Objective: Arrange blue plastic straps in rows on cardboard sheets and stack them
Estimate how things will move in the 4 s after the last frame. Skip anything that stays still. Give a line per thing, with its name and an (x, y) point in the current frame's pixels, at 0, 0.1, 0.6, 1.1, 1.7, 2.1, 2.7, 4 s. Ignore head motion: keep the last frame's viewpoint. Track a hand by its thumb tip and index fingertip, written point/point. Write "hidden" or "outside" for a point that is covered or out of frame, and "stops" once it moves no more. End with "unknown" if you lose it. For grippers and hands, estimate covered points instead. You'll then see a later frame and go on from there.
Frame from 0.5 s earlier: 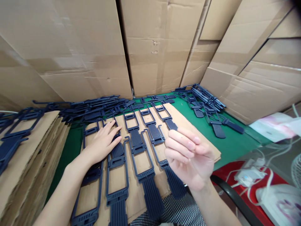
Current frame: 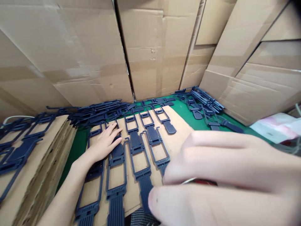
left hand: (121, 138)/(122, 130) (121, 138)/(123, 130) (124, 152)/(128, 140) (212, 185)/(200, 166) (209, 178)/(204, 164) (196, 176)/(203, 171) (190, 175)/(200, 179) (184, 169)/(184, 170)

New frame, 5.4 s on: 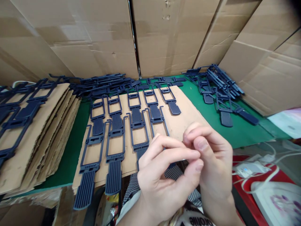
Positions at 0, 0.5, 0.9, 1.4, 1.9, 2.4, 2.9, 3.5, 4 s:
left hand: (199, 163)/(202, 156) (196, 158)/(205, 152) (182, 157)/(197, 158) (178, 153)/(185, 162) (183, 155)/(182, 166) (179, 154)/(187, 165) (179, 154)/(187, 163) (178, 158)/(182, 172) (176, 155)/(182, 164)
right hand: (194, 137)/(188, 143) (190, 136)/(188, 143) (187, 146)/(206, 168) (182, 147)/(207, 163) (180, 149)/(204, 168) (185, 149)/(211, 170) (181, 148)/(204, 165) (180, 156)/(203, 172) (186, 151)/(210, 168)

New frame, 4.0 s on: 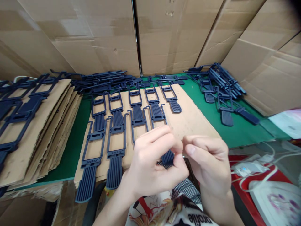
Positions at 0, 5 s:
left hand: (177, 151)/(183, 159) (91, 93)/(90, 88)
right hand: (187, 147)/(210, 165) (211, 86)/(217, 100)

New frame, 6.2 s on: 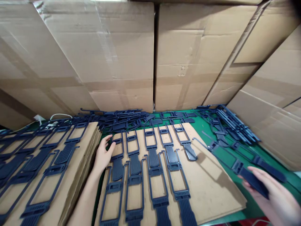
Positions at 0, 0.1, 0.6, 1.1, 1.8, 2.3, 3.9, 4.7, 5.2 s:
blue plastic strap with ribbed paddle: (225, 164) (223, 164) (213, 171) (204, 177) stops
blue plastic strap with ribbed paddle: (217, 128) (217, 128) (217, 128) (217, 128) (217, 128) (217, 128) (217, 128) (213, 125) (199, 127)

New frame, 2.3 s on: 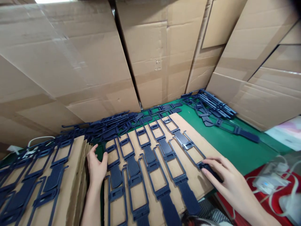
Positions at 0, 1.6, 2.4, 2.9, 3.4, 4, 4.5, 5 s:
blue plastic strap with ribbed paddle: (203, 111) (203, 111) (197, 110) (185, 115) (181, 122) (185, 124) stops
left hand: (106, 151)/(97, 144) (106, 153)/(104, 147) (102, 154)/(98, 147) (103, 153)/(99, 147) (101, 149)/(96, 145) (105, 150)/(103, 147) stops
right hand: (206, 171)/(202, 163) (228, 139)/(227, 135) (195, 116)/(200, 109) (190, 111)/(186, 113) (186, 120)/(184, 119) (189, 123)/(186, 120) stops

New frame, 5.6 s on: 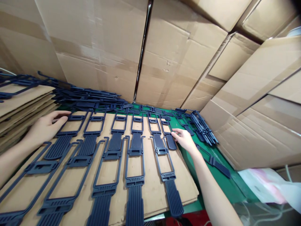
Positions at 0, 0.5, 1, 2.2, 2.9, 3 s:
right hand: (172, 133)/(171, 130) (172, 133)/(171, 130) (171, 130)/(170, 123) (189, 125)/(195, 120) (185, 132)/(186, 130) (182, 131)/(184, 128)

